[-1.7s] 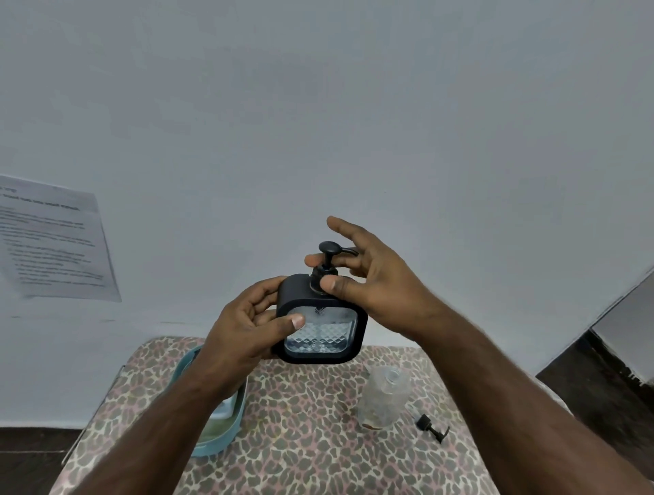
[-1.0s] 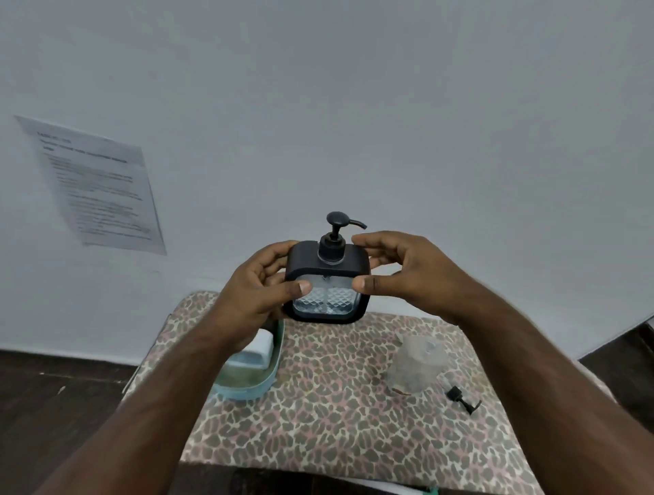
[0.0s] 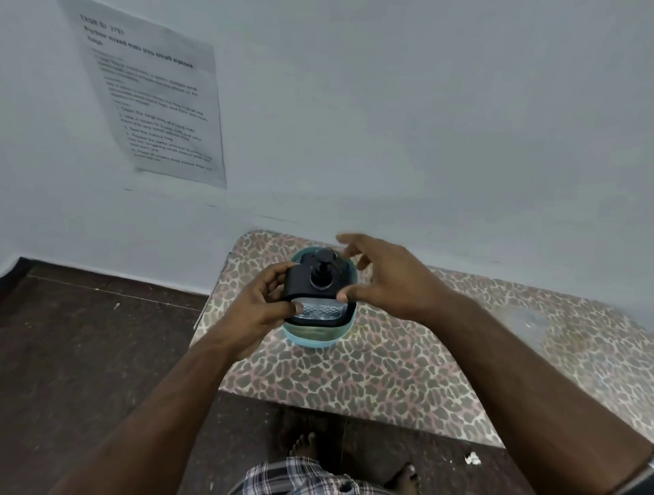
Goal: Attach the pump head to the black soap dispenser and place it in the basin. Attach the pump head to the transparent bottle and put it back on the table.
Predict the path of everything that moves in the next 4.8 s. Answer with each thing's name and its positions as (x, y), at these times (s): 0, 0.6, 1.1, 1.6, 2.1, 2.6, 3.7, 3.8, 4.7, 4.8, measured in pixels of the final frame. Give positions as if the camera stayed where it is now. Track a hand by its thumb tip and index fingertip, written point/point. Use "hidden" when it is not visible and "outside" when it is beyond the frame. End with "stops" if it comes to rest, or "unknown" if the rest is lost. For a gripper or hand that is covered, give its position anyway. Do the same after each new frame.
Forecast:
black soap dispenser with pump: (319, 292) (315, 303) (316, 316) stops
transparent plastic bottle: (520, 326) (520, 326) (520, 326) (520, 326) (520, 326) (520, 326) (481, 357) (482, 357) (470, 358) (473, 354)
black pump head with tube: (536, 368) (536, 368) (536, 368) (536, 368) (536, 368) (536, 368) (521, 341) (519, 342) outside outside
left hand: (301, 313)/(300, 270) (293, 316)/(290, 278) (295, 329)/(294, 302) (304, 322)/(294, 323) (436, 382)/(431, 359) (521, 364)/(483, 307) (475, 378)/(462, 336) (474, 377)/(464, 337) (461, 374)/(457, 334) (464, 369)/(463, 329)
right hand: (339, 297)/(335, 238) (335, 321)/(332, 279) (334, 333)/(335, 297) (356, 330)/(345, 306) (492, 397)/(493, 389) (548, 379)/(561, 376) (524, 334)/(516, 354) (519, 332)/(513, 348) outside outside

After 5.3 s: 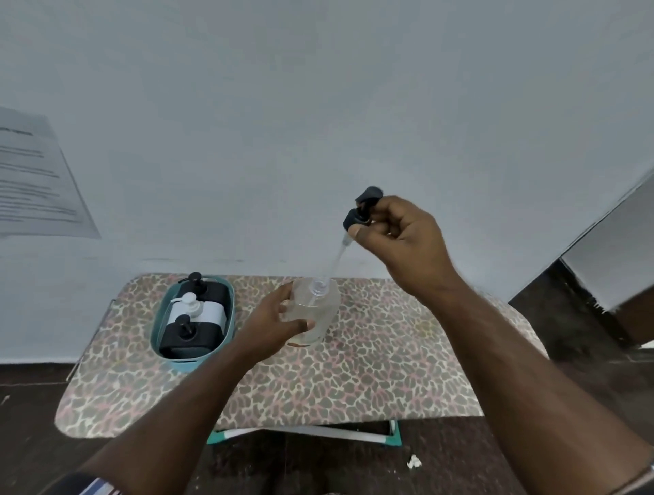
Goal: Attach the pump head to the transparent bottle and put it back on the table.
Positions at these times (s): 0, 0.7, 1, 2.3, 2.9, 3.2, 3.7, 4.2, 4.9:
transparent plastic bottle: (312, 311) (319, 298) (320, 296) (324, 301) (330, 304) (325, 319) (322, 339) (330, 286) (320, 264)
black pump head with tube: (362, 211) (335, 231) (336, 229) (344, 242) (340, 251) (340, 272) (330, 312) (335, 261) (322, 240)
left hand: (311, 322)/(307, 286) (322, 299)/(315, 261) (325, 295)/(316, 259) (333, 302)/(318, 264) (333, 309)/(322, 273) (327, 321)/(316, 287) (316, 354)/(315, 318) (317, 300)/(311, 281) (302, 278)/(305, 263)
right hand: (354, 226)/(357, 213) (337, 251)/(332, 228) (336, 248)/(337, 213) (334, 257)/(353, 205) (331, 264)/(350, 215) (327, 287)/(347, 242) (336, 354)/(344, 311) (332, 295)/(338, 263) (324, 271)/(328, 242)

